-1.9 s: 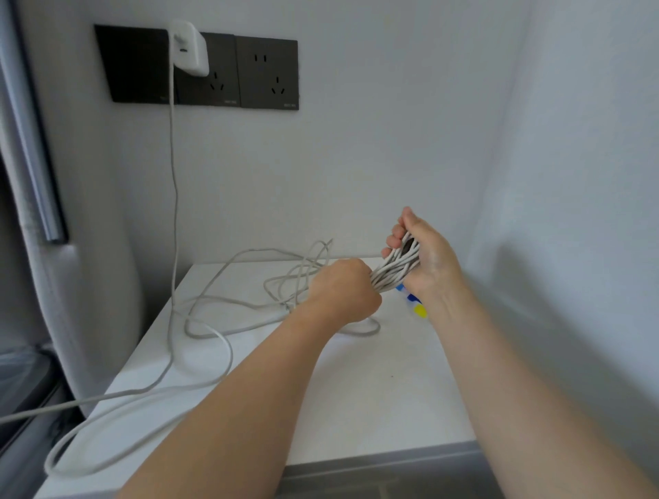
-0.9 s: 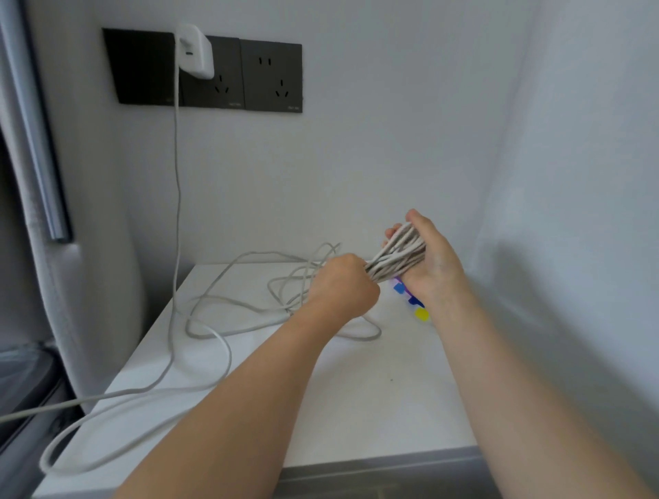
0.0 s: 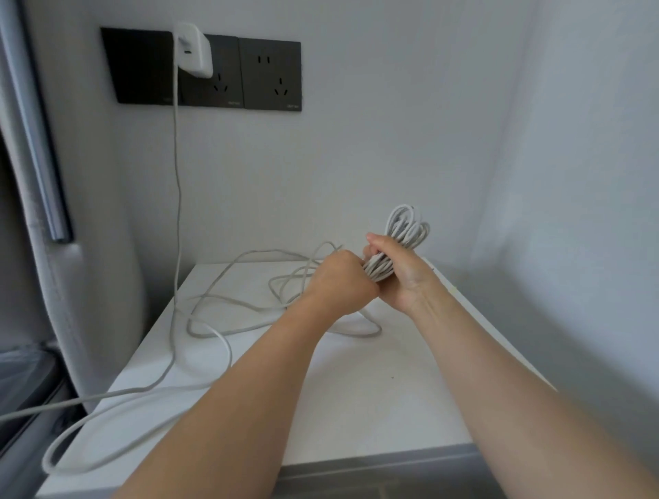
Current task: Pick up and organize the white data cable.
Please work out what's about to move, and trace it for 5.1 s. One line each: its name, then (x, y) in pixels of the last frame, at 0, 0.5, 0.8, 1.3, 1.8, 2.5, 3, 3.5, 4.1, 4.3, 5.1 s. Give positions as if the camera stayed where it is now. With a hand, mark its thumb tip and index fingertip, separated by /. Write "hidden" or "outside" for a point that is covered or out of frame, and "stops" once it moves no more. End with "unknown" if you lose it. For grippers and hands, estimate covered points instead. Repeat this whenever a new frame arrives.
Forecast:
long white data cable: (386, 259) (386, 262) (394, 264) (429, 252) (430, 255) (400, 273) (387, 279) (381, 282) (401, 273) (405, 272) (413, 288)
left hand: (366, 282)/(361, 288) (363, 288)/(358, 287) (370, 304)/(360, 286) (320, 256)/(299, 239) (312, 233)/(331, 223) (349, 243)/(356, 241) (351, 236)/(347, 238) (354, 238)/(356, 234) (333, 224)/(335, 228) (348, 258)/(332, 210) (341, 264)/(329, 200)
right hand: (362, 237)/(378, 248) (361, 239)/(381, 254) (381, 242)/(401, 251) (424, 224)/(440, 241) (411, 225)/(429, 238) (367, 257)/(387, 263) (356, 259)/(373, 272) (356, 257)/(361, 273) (366, 253)/(385, 262) (374, 247)/(392, 257) (378, 277)/(400, 284)

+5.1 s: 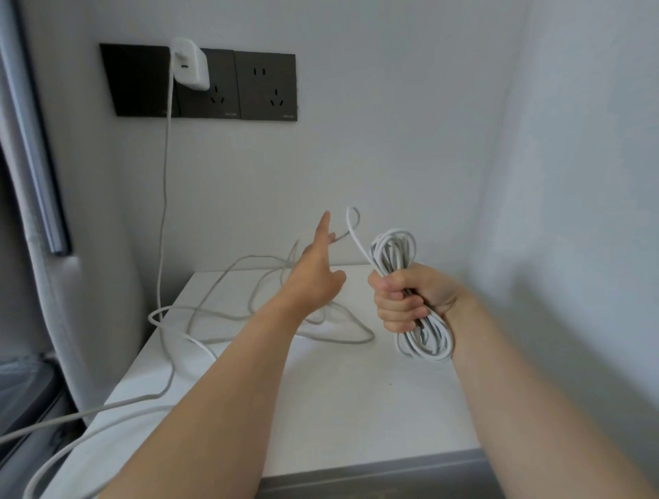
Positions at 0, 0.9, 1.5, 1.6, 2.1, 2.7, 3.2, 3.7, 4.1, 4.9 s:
long white data cable: (410, 294) (432, 261) (402, 270) (400, 272) (399, 273) (409, 267) (399, 266) (413, 266) (427, 262) (420, 265)
left hand: (339, 271)/(326, 208) (338, 234)/(333, 246) (338, 241)/(343, 253) (344, 244)/(349, 258) (356, 258)/(360, 268) (350, 263)/(358, 274) (367, 273)/(359, 288) (372, 281)/(370, 278) (335, 273)/(334, 285) (321, 237)/(315, 240)
right hand: (374, 284)/(396, 292) (413, 230)/(423, 245) (376, 240)/(377, 255) (375, 241)/(369, 254) (370, 249)/(369, 254) (388, 235)/(391, 241) (388, 237)/(393, 247) (409, 229)/(415, 243) (416, 223)/(432, 245) (401, 237)/(414, 248)

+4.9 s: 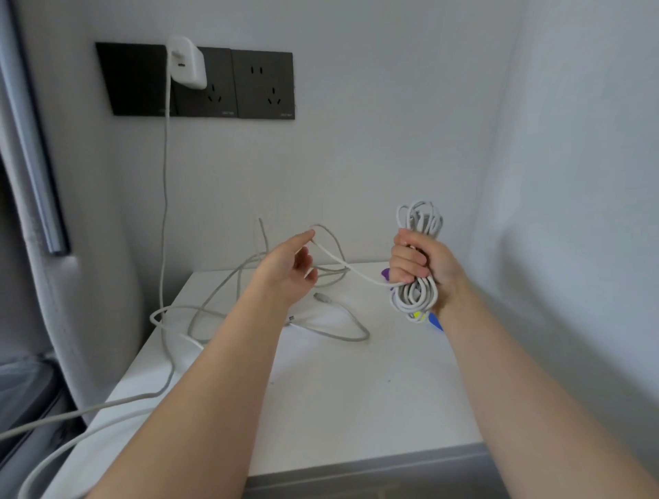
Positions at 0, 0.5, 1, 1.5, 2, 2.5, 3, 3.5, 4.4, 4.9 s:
long white data cable: (417, 262) (393, 277) (380, 284) (383, 289) (378, 292) (377, 294) (378, 294) (398, 273) (409, 270) (421, 256)
left hand: (319, 235)/(314, 238) (322, 240)/(324, 237) (342, 254)/(345, 249) (328, 244)/(331, 245) (337, 244)/(344, 246) (336, 239)/(340, 240) (311, 230)/(311, 235) (295, 247)/(283, 214) (357, 275)/(363, 253) (325, 244)/(329, 255)
right hand: (399, 235)/(411, 245) (364, 263)/(375, 265) (353, 274)/(343, 274) (353, 283)/(354, 288) (346, 287)/(345, 288) (347, 296)/(347, 290) (350, 298)/(365, 286) (368, 248)/(386, 258) (380, 250)/(398, 261) (404, 224)/(406, 230)

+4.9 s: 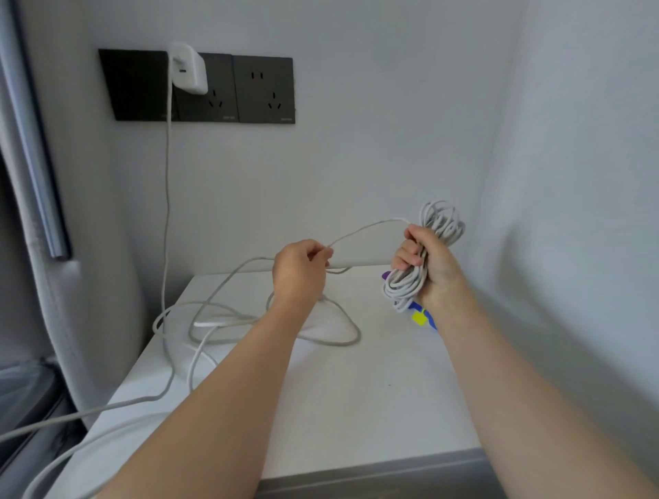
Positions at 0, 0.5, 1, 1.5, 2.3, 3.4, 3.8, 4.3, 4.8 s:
long white data cable: (422, 259) (405, 272) (406, 269) (405, 267) (423, 261) (441, 255) (458, 253) (450, 255) (413, 273)
left hand: (325, 247)/(330, 258) (341, 252)/(347, 262) (358, 272)/(358, 277) (354, 267)/(352, 278) (323, 279)/(331, 276) (323, 236)/(337, 252) (258, 230)/(287, 227) (301, 242)/(322, 255) (305, 234)/(311, 240)
right hand: (404, 227)/(407, 234) (383, 246)/(390, 254) (386, 239)/(396, 248) (384, 240)/(379, 232) (402, 220)/(414, 233) (432, 223)/(432, 230) (432, 217)/(434, 224) (439, 226)/(439, 233) (383, 263)/(390, 262)

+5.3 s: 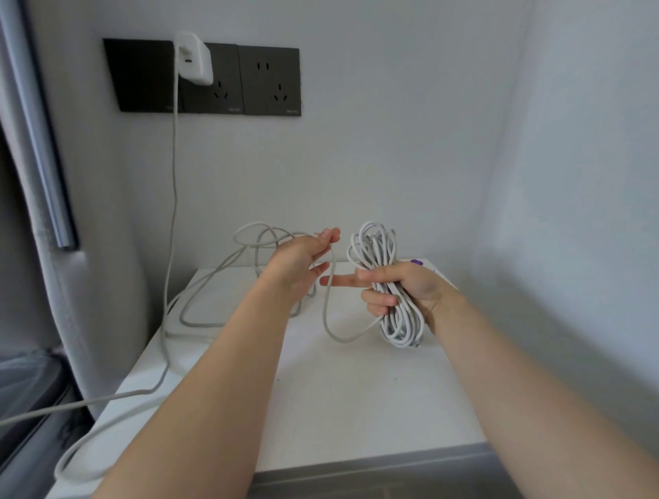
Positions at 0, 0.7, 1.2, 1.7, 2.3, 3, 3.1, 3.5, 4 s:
long white data cable: (386, 286) (380, 285) (399, 276) (426, 282) (423, 265) (418, 261) (413, 262) (406, 266) (415, 257)
left hand: (331, 234)/(336, 235) (315, 221)/(331, 231) (281, 215)/(312, 233) (318, 233)/(313, 255) (258, 241)/(262, 210) (327, 231)/(325, 248) (331, 235)/(331, 249) (353, 254)/(356, 266) (344, 248)/(334, 261)
right hand: (361, 282)/(363, 277) (355, 275)/(350, 275) (363, 259)/(382, 263) (386, 286)/(403, 279) (392, 250)/(411, 258) (391, 231)/(412, 247) (390, 237)/(399, 245) (381, 246)/(394, 249) (395, 233)/(403, 235)

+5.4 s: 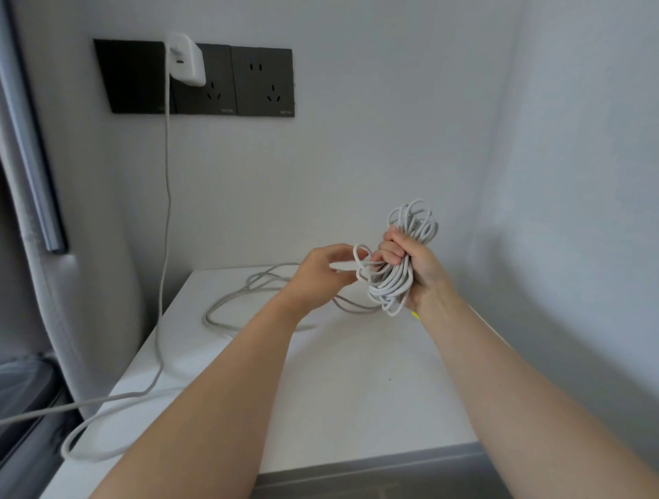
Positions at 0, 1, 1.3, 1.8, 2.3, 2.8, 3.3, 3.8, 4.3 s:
long white data cable: (402, 262) (424, 258) (423, 256) (411, 263) (410, 272) (398, 279) (382, 290) stops
left hand: (364, 272)/(369, 256) (335, 264)/(335, 277) (329, 287)/(320, 283) (323, 252)/(322, 258) (299, 236)/(291, 250) (298, 238)/(310, 232) (313, 243)/(329, 234) (323, 246)/(338, 241) (329, 244)/(343, 240)
right hand: (387, 227)/(395, 238) (406, 230)/(421, 244) (403, 227)/(420, 243) (383, 236)/(402, 247) (379, 260)/(397, 260) (366, 274)/(374, 272) (350, 289)/(354, 289) (348, 282)/(348, 286) (353, 292)/(347, 286)

